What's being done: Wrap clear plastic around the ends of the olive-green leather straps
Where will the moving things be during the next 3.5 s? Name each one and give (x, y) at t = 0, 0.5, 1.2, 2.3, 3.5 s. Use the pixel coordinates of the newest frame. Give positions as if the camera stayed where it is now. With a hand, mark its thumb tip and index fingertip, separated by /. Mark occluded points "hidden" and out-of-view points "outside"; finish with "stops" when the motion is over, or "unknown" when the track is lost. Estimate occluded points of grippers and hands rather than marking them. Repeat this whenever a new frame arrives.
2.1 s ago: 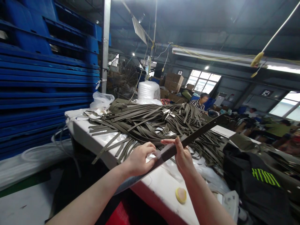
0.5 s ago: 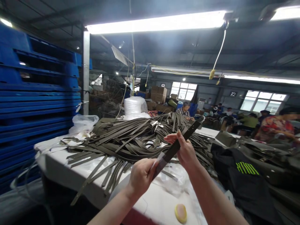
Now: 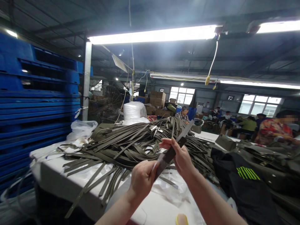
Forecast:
olive-green straps in clear plastic sleeves: (161, 164) (161, 163) (161, 161) (162, 162) (152, 166)
left hand: (156, 163)/(157, 171) (156, 161)/(156, 170) (159, 156)/(160, 168) (167, 144)/(167, 156) (161, 133)/(159, 144)
right hand: (171, 140)/(160, 143) (183, 129)/(172, 132) (173, 136)/(161, 140) (178, 121)/(172, 117) (153, 167)/(150, 154)

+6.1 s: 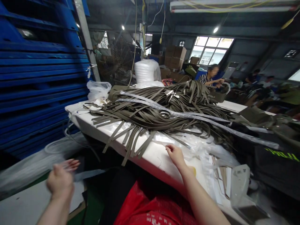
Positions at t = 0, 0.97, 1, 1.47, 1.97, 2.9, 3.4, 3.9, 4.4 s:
clear plastic sleeve: hidden hidden hidden (134, 162) (136, 167) (134, 177) outside (110, 207) (144, 184)
right hand: (167, 147)/(166, 146) (188, 176)/(191, 168) (188, 176)/(191, 168) (194, 159)/(191, 152) (187, 157)/(185, 152) (155, 206)/(152, 200) outside (141, 183)/(141, 186) (150, 187)/(152, 186)

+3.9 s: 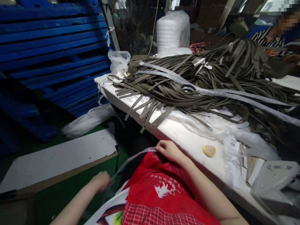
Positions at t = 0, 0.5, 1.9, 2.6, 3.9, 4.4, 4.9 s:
clear plastic sleeve: (131, 159) (159, 151) (167, 147) (168, 144) (167, 140) (167, 142) (159, 144)
right hand: (156, 149)/(156, 152) (164, 154)/(166, 155) (172, 143)/(175, 146) (174, 142)/(174, 137) (169, 148)/(170, 150) (166, 144)/(172, 148) (180, 99)/(176, 104)

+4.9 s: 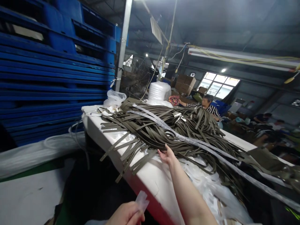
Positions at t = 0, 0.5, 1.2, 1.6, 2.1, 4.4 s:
clear plastic sleeve: (142, 201) (141, 200) (147, 191) (148, 189) (158, 222) (147, 209)
olive-green leather strap: hidden (164, 149) (172, 152) (178, 151) (185, 173) (183, 191)
left hand: (143, 212)/(142, 224) (139, 211)/(140, 224) (145, 192)/(151, 194) (144, 193)/(149, 198) outside (143, 222)/outside
right hand: (165, 144)/(161, 148) (168, 146)/(167, 149) (186, 145)/(184, 143) (190, 150)/(186, 147) (194, 146)/(188, 150) unknown

